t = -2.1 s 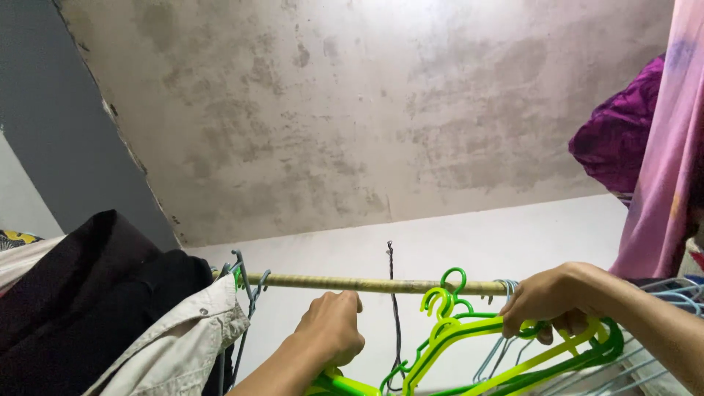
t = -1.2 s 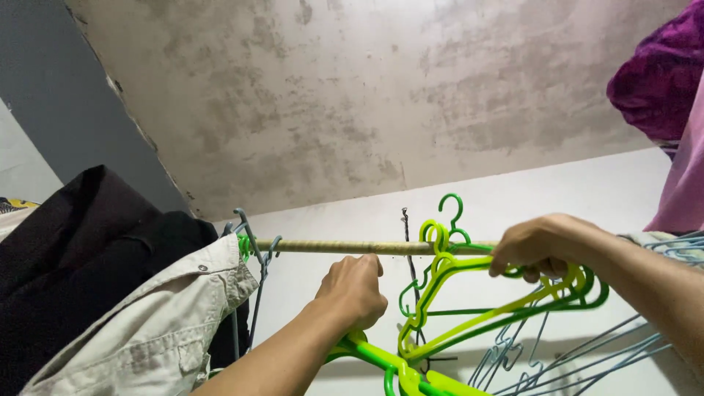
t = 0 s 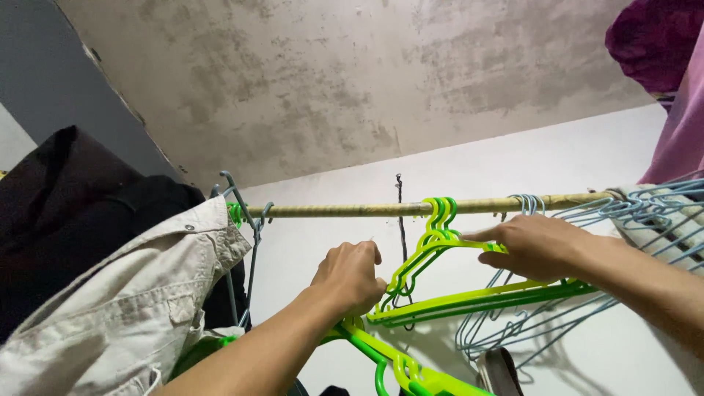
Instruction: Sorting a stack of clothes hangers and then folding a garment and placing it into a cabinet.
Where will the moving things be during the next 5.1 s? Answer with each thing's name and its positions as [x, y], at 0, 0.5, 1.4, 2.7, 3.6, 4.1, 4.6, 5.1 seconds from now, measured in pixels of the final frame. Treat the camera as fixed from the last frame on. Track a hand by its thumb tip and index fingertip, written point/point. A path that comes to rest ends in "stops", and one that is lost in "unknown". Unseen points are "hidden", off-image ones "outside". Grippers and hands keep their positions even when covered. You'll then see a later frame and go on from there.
bunch of green and lime plastic hangers: [468, 275] [443, 266] [469, 263] [469, 263] [495, 255] [450, 247] [391, 249] outside
bunch of green and lime plastic hangers: [391, 363] [454, 386] [422, 338] [373, 272] [383, 235] [405, 218] [357, 222] outside
left hand: [374, 283]/[372, 262] [410, 246]/[401, 239] [379, 219]/[367, 210] [262, 256]/[259, 241] [390, 295]/[379, 187] [406, 251]/[403, 180] [380, 290]/[362, 227] outside
right hand: [482, 260]/[460, 236] [442, 245]/[456, 231] [445, 332]/[401, 268] [404, 250]/[394, 239] [476, 184]/[500, 168] [445, 199]/[442, 200] [417, 189]/[412, 211] outside

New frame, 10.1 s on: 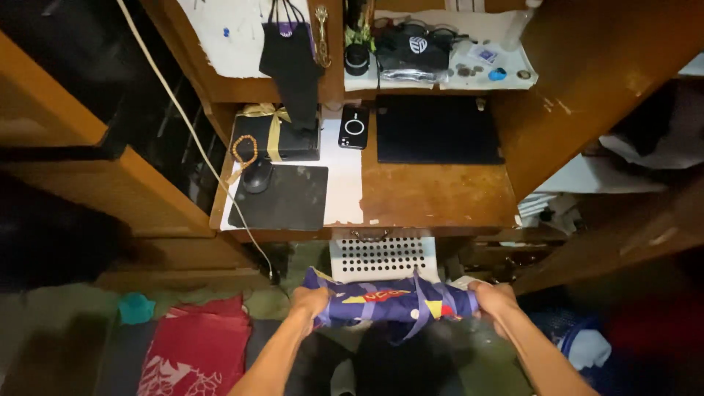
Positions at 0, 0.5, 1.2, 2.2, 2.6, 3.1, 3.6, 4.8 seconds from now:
dark grey floor mat: [319, 363] [319, 363] [319, 363] [319, 363] [319, 363] [319, 363] outside [350, 376]
left hand: [331, 293]/[328, 300] [343, 274]/[329, 275] [439, 359]/[422, 327] outside/[401, 387] outside [406, 363]/[398, 350] [398, 359]/[389, 340] [423, 343]/[414, 323]
right hand: [472, 286]/[469, 300] [468, 288]/[480, 276] [500, 369]/[495, 348] outside/[466, 389] outside [422, 369]/[413, 344] [415, 352]/[404, 333] [453, 348]/[451, 342]

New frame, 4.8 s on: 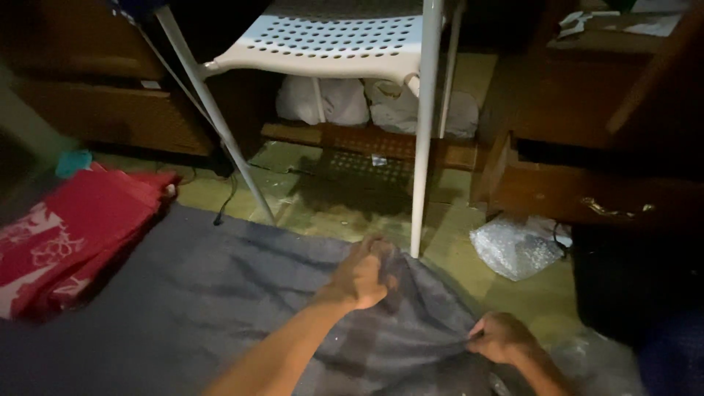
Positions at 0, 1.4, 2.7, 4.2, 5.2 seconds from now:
dark grey floor mat: [253, 314] [259, 315] [234, 356] [258, 266] [258, 266]
left hand: [392, 281]/[386, 243] [375, 298]/[373, 275] outside unknown
right hand: [469, 349]/[470, 339] [456, 298]/[459, 289] outside unknown

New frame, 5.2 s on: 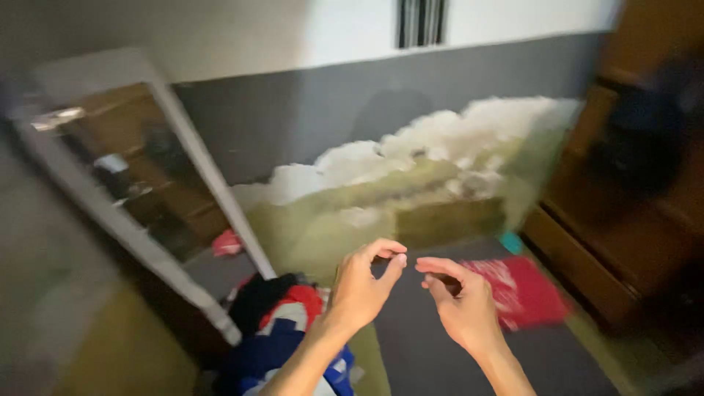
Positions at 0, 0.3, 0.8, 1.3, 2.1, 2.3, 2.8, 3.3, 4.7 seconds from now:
light grey shorts with dark waistband: hidden [269, 379] [269, 379] [269, 379] outside outside [239, 357] [306, 245] [254, 296]
left hand: [401, 260]/[400, 251] [284, 231]/[283, 222] [242, 207]/[244, 198] [248, 240]/[246, 236] [236, 387]/[226, 379] outside/[229, 395] [240, 374]/[227, 362] [310, 251]/[302, 235] [173, 300]/[178, 284]
right hand: [428, 279]/[422, 267] [324, 250]/[322, 244] [305, 222]/[300, 217] [266, 232]/[262, 230] outside outside [249, 370]/[251, 365] [312, 239]/[314, 228] [300, 202]/[290, 191]

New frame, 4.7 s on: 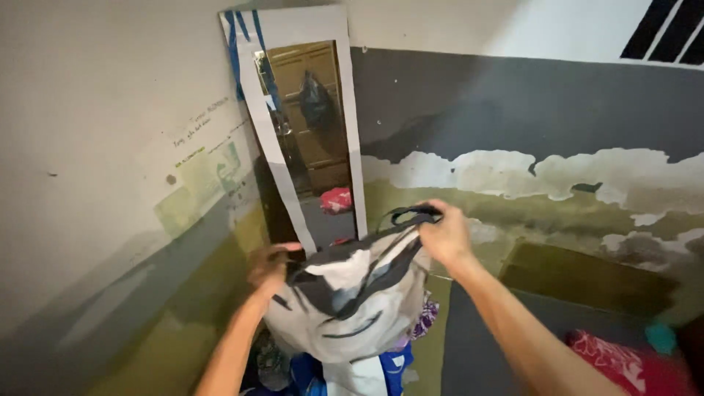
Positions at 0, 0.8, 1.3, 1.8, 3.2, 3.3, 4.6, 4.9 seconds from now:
light grey shorts with dark waistband: [350, 297] [576, 337] outside outside outside outside outside outside
left hand: [283, 261]/[291, 248] [477, 245]/[500, 243] [668, 309]/[664, 307] outside outside outside outside outside
right hand: [426, 226]/[421, 209] outside outside outside outside outside outside outside

